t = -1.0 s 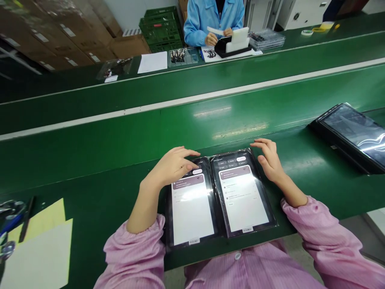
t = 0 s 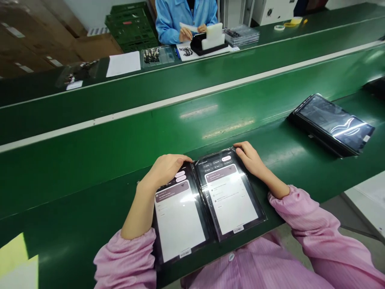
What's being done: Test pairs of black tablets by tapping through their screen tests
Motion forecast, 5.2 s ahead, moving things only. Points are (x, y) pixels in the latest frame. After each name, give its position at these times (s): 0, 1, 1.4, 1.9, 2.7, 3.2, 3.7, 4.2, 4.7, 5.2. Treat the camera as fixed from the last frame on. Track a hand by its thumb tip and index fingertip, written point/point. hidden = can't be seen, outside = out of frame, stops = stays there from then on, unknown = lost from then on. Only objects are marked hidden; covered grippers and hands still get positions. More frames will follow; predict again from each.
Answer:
left hand: (185, 155)/(192, 164) (190, 162)/(191, 164) (186, 163)/(187, 165) (181, 187)/(186, 157) (184, 203)/(192, 162) (191, 197)/(193, 161) (190, 193)/(195, 181) (191, 192)/(195, 180) (192, 192)/(195, 179) (193, 191)/(191, 164)
right hand: (236, 147)/(231, 147) (246, 142)/(232, 147) (231, 156)/(223, 160) (227, 179)/(226, 145) (235, 184)/(228, 144) (238, 182)/(230, 144) (242, 167)/(242, 162) (242, 168)/(243, 163) (242, 166)/(242, 161) (242, 166)/(241, 159)

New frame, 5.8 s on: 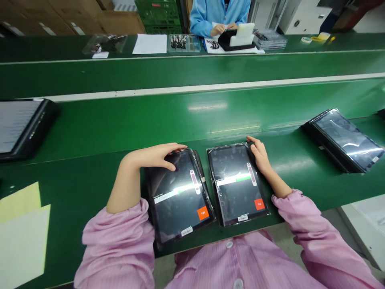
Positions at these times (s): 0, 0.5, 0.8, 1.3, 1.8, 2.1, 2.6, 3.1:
left hand: (180, 167)/(189, 149) (153, 173)/(166, 159) (151, 172)/(165, 160) (158, 170)/(159, 159) (154, 231)/(148, 201) (152, 230)/(145, 201) (160, 229)/(145, 202) (201, 178)/(200, 160)
right hand: (251, 144)/(245, 138) (251, 140)/(238, 144) (253, 140)/(240, 145) (262, 160)/(248, 152) (239, 233)/(231, 213) (238, 225)/(235, 217) (238, 219)/(232, 217) (246, 181)/(237, 174)

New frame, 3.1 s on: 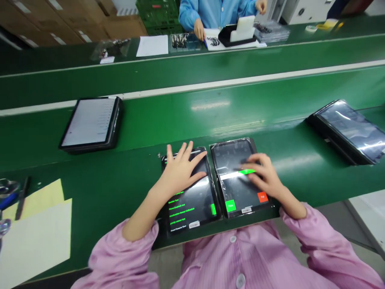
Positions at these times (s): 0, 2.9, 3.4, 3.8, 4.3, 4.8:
black tablet: (190, 190) (275, 160) (324, 143) (374, 126) outside outside
black tablet: (240, 177) (277, 151) (326, 135) (373, 119) (380, 112) (380, 112)
black tablet: (93, 128) (93, 128) (93, 128) (93, 128) (93, 128) (179, 113)
black tablet: (90, 122) (90, 122) (90, 122) (90, 122) (90, 122) (178, 105)
left hand: (205, 173)/(204, 156) (256, 151)/(260, 152) (249, 153)/(240, 145) (220, 155)/(213, 146) (226, 162)/(222, 153) (160, 124)/(158, 122)
right hand: (248, 174)/(240, 168) (302, 178)/(291, 168) unknown

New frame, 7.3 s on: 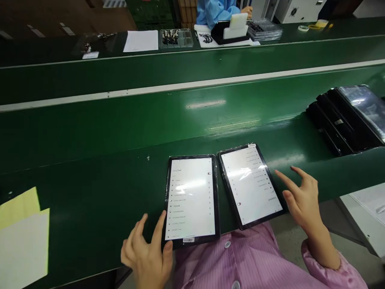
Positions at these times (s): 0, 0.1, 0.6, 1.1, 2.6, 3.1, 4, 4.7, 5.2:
left hand: (169, 240)/(162, 212) (178, 239)/(171, 212) (176, 251)/(157, 224) (179, 243)/(164, 215) (170, 255)/(155, 214) (171, 247)/(158, 211) (182, 217)/(176, 190) (200, 153)/(195, 161) (205, 163)/(205, 158)
right hand: (282, 189)/(274, 174) (272, 189)/(266, 174) (270, 207)/(256, 189) (260, 208)/(248, 192) (265, 205)/(259, 212) (250, 207)/(244, 196) (252, 199)/(247, 186) (245, 143)/(244, 136) (246, 153)/(243, 135)

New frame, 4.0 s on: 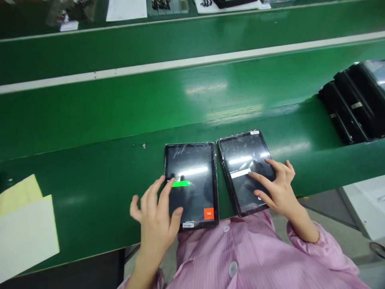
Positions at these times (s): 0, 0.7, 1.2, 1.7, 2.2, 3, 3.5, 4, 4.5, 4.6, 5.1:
left hand: (180, 205)/(174, 179) (199, 141)/(194, 148) (204, 151)/(204, 146) (204, 150)/(203, 146) (211, 137)/(210, 148) (207, 147)/(213, 140) (202, 146)/(208, 130) (190, 156)/(200, 129) (196, 174)/(207, 140) (195, 175)/(207, 139) (198, 176)/(208, 140)
right hand: (253, 189)/(248, 175) (247, 130)/(247, 123) (249, 141)/(246, 121) (248, 138)/(245, 125) (257, 125)/(258, 131) (284, 110)/(262, 128) (247, 138)/(253, 118) (255, 149)/(257, 115) (256, 160)/(252, 122) (256, 164)/(251, 123) unknown

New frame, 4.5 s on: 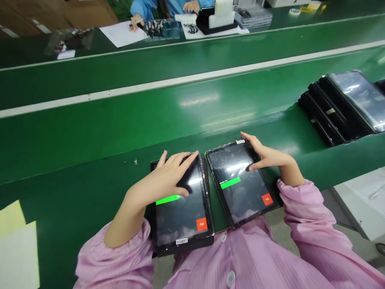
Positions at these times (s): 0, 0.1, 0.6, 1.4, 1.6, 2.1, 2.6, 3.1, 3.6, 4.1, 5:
black tablet: (180, 201) (180, 201) (180, 201) (181, 200) (181, 200) (182, 201) (183, 201) (181, 199) (181, 186) (182, 186) (181, 191)
black tablet: (241, 181) (241, 181) (241, 181) (240, 182) (241, 181) (242, 182) (242, 181) (240, 182) (232, 171) stops
left hand: (188, 186)/(197, 152) (187, 188)/(197, 151) (191, 188)/(199, 152) (192, 185)/(201, 168) (192, 186)/(202, 169) (195, 186)/(203, 166) (196, 186)/(204, 166) (196, 246)/(218, 213) (197, 226)/(224, 214) (194, 137)/(185, 144) (193, 133)/(185, 152)

